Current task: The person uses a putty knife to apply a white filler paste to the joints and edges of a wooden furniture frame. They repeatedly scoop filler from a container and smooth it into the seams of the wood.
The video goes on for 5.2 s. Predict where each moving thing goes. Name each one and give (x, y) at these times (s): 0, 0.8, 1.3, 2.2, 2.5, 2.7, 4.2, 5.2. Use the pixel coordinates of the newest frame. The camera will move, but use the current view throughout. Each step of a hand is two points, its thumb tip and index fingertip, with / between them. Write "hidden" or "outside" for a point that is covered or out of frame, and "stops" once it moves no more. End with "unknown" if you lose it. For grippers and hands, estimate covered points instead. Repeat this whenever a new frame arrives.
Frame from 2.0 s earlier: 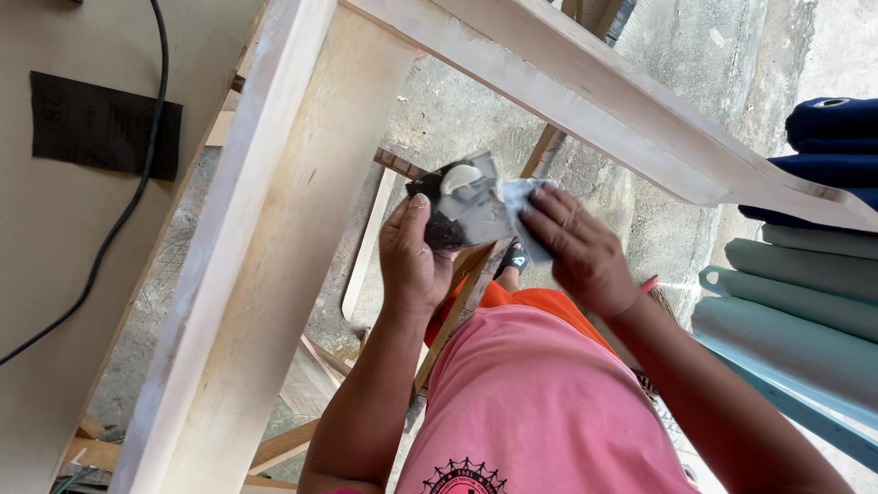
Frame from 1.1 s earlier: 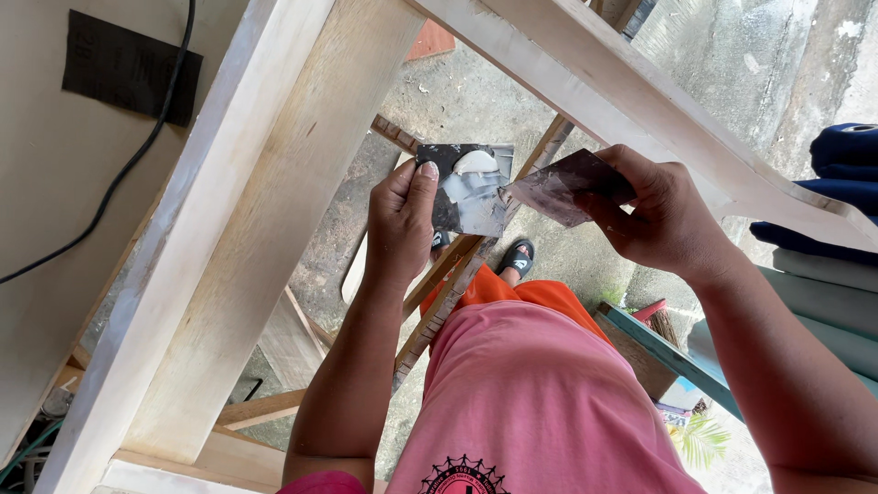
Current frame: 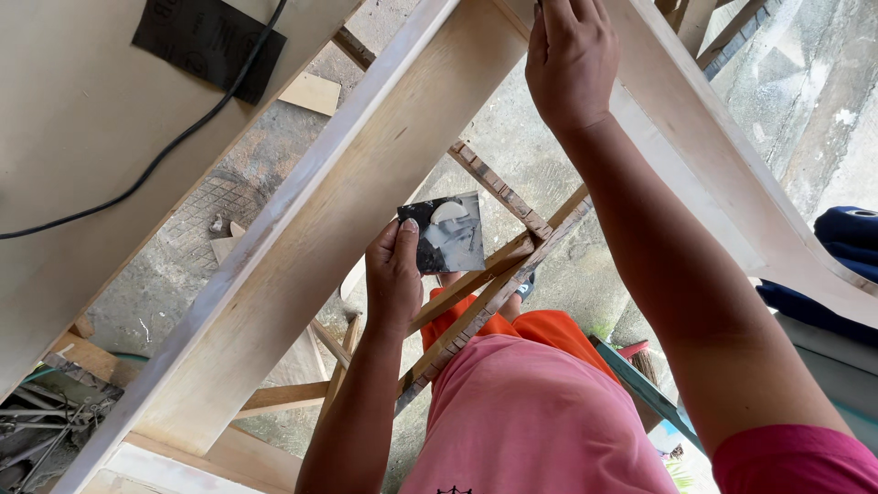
metal scraper plate with filler blob: (442, 233) (431, 227) (440, 234) (478, 163) (504, 171) (509, 174) (435, 148) (424, 150)
dark flat putty knife: (538, 11) (487, 10) outside (575, 180) (577, 183) (568, 188) (553, 16) (523, 12)
left hand: (411, 221)/(433, 227) (401, 216)/(422, 220) (411, 223)/(428, 232) (444, 151)/(465, 160) (473, 168)/(489, 195) (479, 173)/(498, 190) (400, 137)/(421, 155) (390, 140)/(412, 154)
right hand: (553, 9)/(546, 8) (522, 17)/outside (566, 19)/outside (589, 195)/(586, 212) (589, 192)/(588, 212) (580, 195)/(582, 217) (568, 40)/(557, 2) (551, 33)/outside

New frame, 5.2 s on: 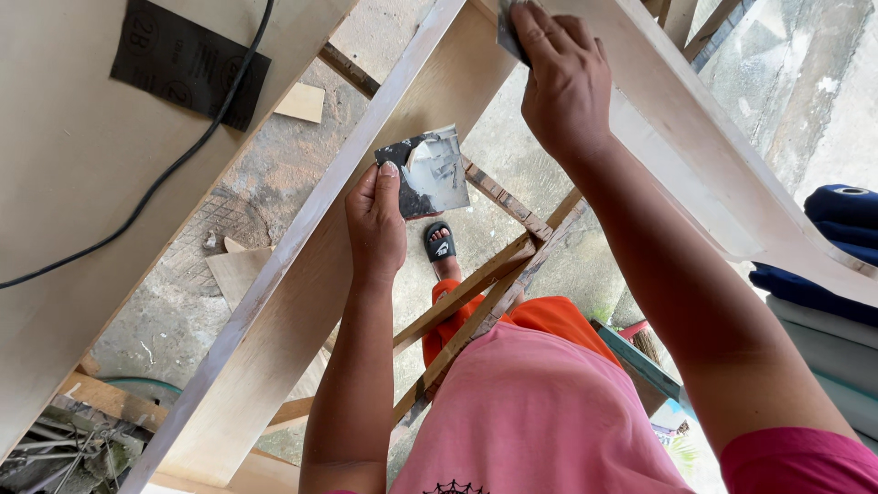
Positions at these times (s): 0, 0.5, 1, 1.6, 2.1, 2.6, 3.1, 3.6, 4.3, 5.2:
metal scraper plate with filler blob: (423, 173) (423, 173) (425, 172) (424, 171) (422, 171) (423, 168) (441, 166) (466, 164) (490, 181) (422, 173)
dark flat putty knife: (513, 27) (524, 11) (531, 10) (539, 7) (539, 40) (539, 75) (539, 115) (593, 178) (566, 205) (558, 36)
left hand: (388, 166)/(410, 178) (387, 169)/(410, 180) (390, 165)/(413, 180) (389, 164)/(406, 184) (387, 164)/(411, 173) (388, 160)/(411, 165) (403, 155)/(422, 156) (427, 156)/(447, 168) (462, 158)/(471, 187) (391, 166)/(402, 188)
right hand: (542, 46)/(515, 3) (549, 35)/(527, 26) (527, 29)/(485, 7) (551, 26)/(551, 24) unknown

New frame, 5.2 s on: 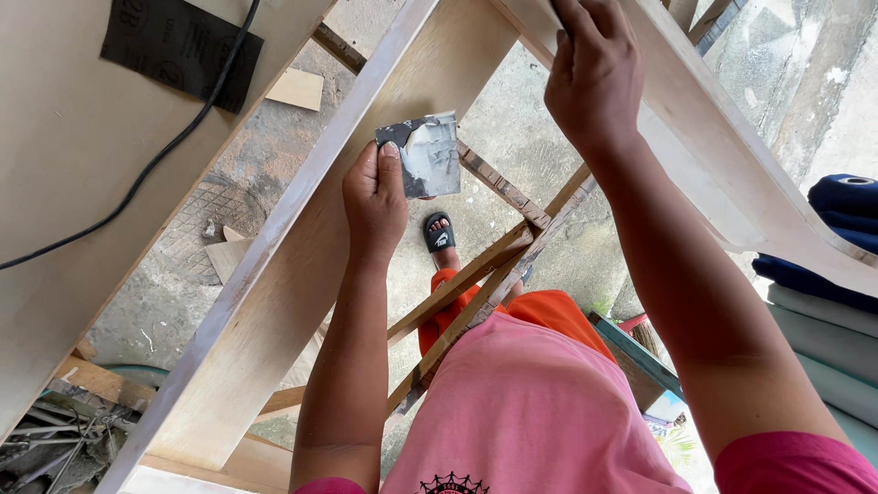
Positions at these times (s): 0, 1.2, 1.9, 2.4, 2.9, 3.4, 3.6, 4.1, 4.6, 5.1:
metal scraper plate with filler blob: (418, 156) (418, 161) (419, 158) (418, 157) (419, 158) (418, 157) (419, 155) (417, 154) (451, 142) (502, 151)
dark flat putty knife: (558, 14) (571, 17) (549, 30) (531, 41) (534, 44) (513, 42) (506, 53) (486, 83) (519, 175) (558, 150)
left hand: (387, 148)/(398, 172) (387, 153)/(394, 181) (384, 150)/(401, 174) (386, 151)/(400, 171) (387, 150)/(399, 173) (386, 151)/(401, 170) (386, 150)/(397, 174) (381, 146)/(393, 173) (416, 129)/(429, 156) (472, 137)/(486, 164)
right hand: (576, 36)/outside (582, 26)/(586, 18) unknown

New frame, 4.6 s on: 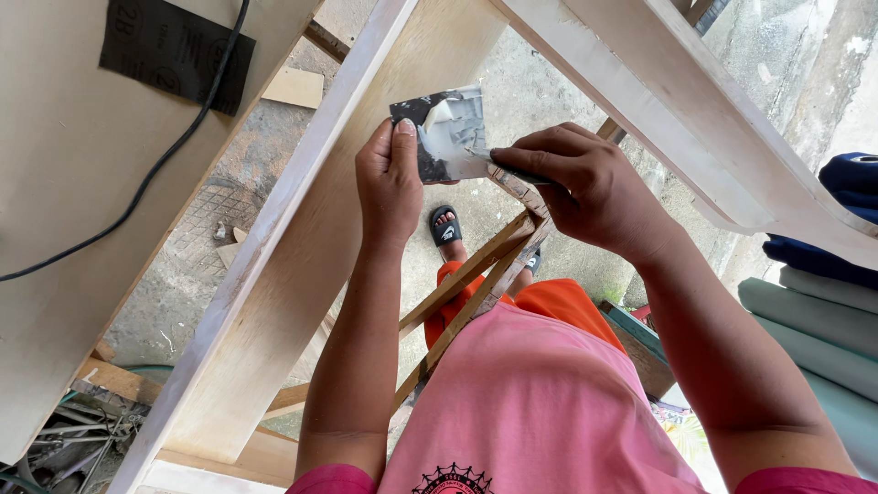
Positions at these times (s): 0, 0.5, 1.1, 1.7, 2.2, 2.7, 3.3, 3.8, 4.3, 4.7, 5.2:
metal scraper plate with filler blob: (440, 136) (493, 142) (473, 135) (425, 121) stops
dark flat putty knife: (508, 166) (548, 139) (588, 176) (547, 26) (534, 26) (543, 12) (533, 18) (586, 40) (554, 55) (549, 51) (571, 29)
left hand: (405, 125)/(419, 150) (461, 130)/(478, 156) (440, 108)/(451, 145) (386, 111)/(389, 145) (384, 112)/(382, 149) stops
right hand: (532, 161)/(494, 154) (552, 145)/(549, 150) (594, 181)/(567, 171) (555, 46)/(548, 2) (537, 58)/(530, 1) (566, 37)/outside (575, 52)/(533, 9) (610, 59)/(590, 10) (560, 74)/(559, 20) (580, 77)/(553, 25) (597, 62)/(563, 5)

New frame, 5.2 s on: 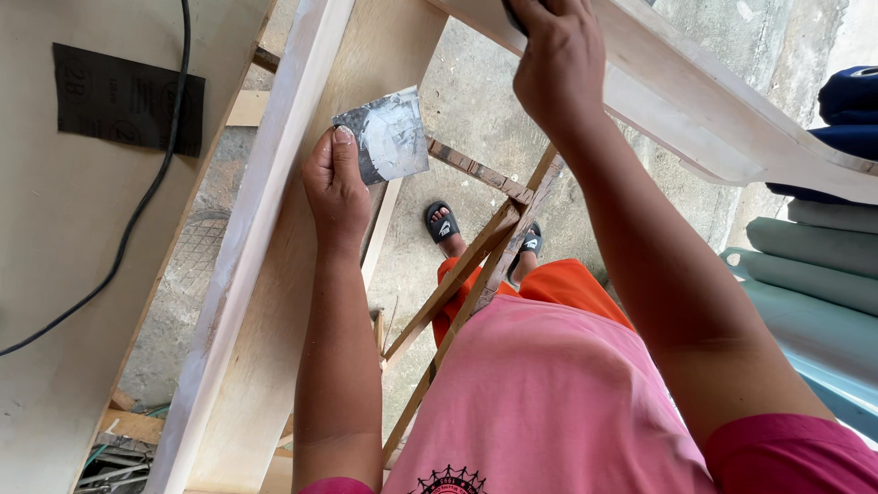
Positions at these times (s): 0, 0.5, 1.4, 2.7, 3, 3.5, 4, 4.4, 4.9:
dark flat putty knife: (514, 15) (496, 26) (546, 45) (530, 10) (504, 1) (480, 21) (457, 6) outside outside
right hand: (547, 44)/outside (533, 50)/(493, 7) (567, 67)/(545, 18) (551, 29)/(521, 3) (543, 31)/(516, 17) (505, 40)/(479, 25) (502, 31)/(470, 3) (487, 21)/outside (453, 2)/outside

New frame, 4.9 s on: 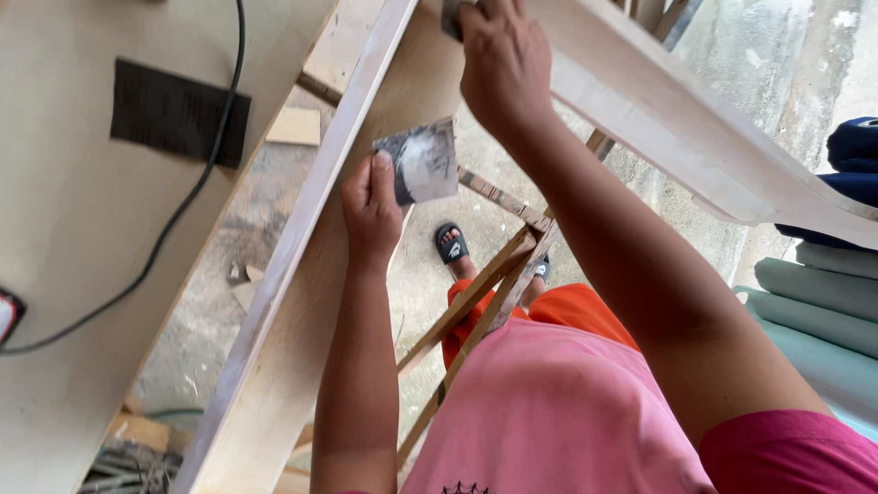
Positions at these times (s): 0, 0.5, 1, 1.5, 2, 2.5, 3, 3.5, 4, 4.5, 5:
metal scraper plate with filler blob: (417, 162) (416, 165) (418, 165) (421, 168) (417, 166) (418, 165) (416, 162) (434, 191) (450, 265) (434, 286) (466, 323)
dark flat putty knife: (454, 18) (428, 37) (548, 60) (558, 90) (585, 101) (601, 97) (604, 120) (622, 133) (616, 104) (594, 89) (607, 289)
left hand: (381, 161)/(391, 190) (378, 160)/(392, 185) (378, 161)/(390, 186) (387, 157)/(405, 180) (385, 156)/(404, 177) (379, 158)/(394, 180) (381, 154)/(400, 165) (394, 180)/(413, 194) (412, 266)/(430, 266) (396, 295)/(419, 301) (435, 322)/(450, 312)
right hand: (491, 45)/(467, 28) (439, 49)/(436, 45) (565, 82)/(549, 45) (577, 113)/(554, 89) (603, 125)/(585, 99) (619, 124)/(597, 95) (620, 149)/(607, 122) (638, 157)/(618, 136) (625, 144)/(611, 115) (607, 130)/(592, 104) (599, 305)/(580, 292)

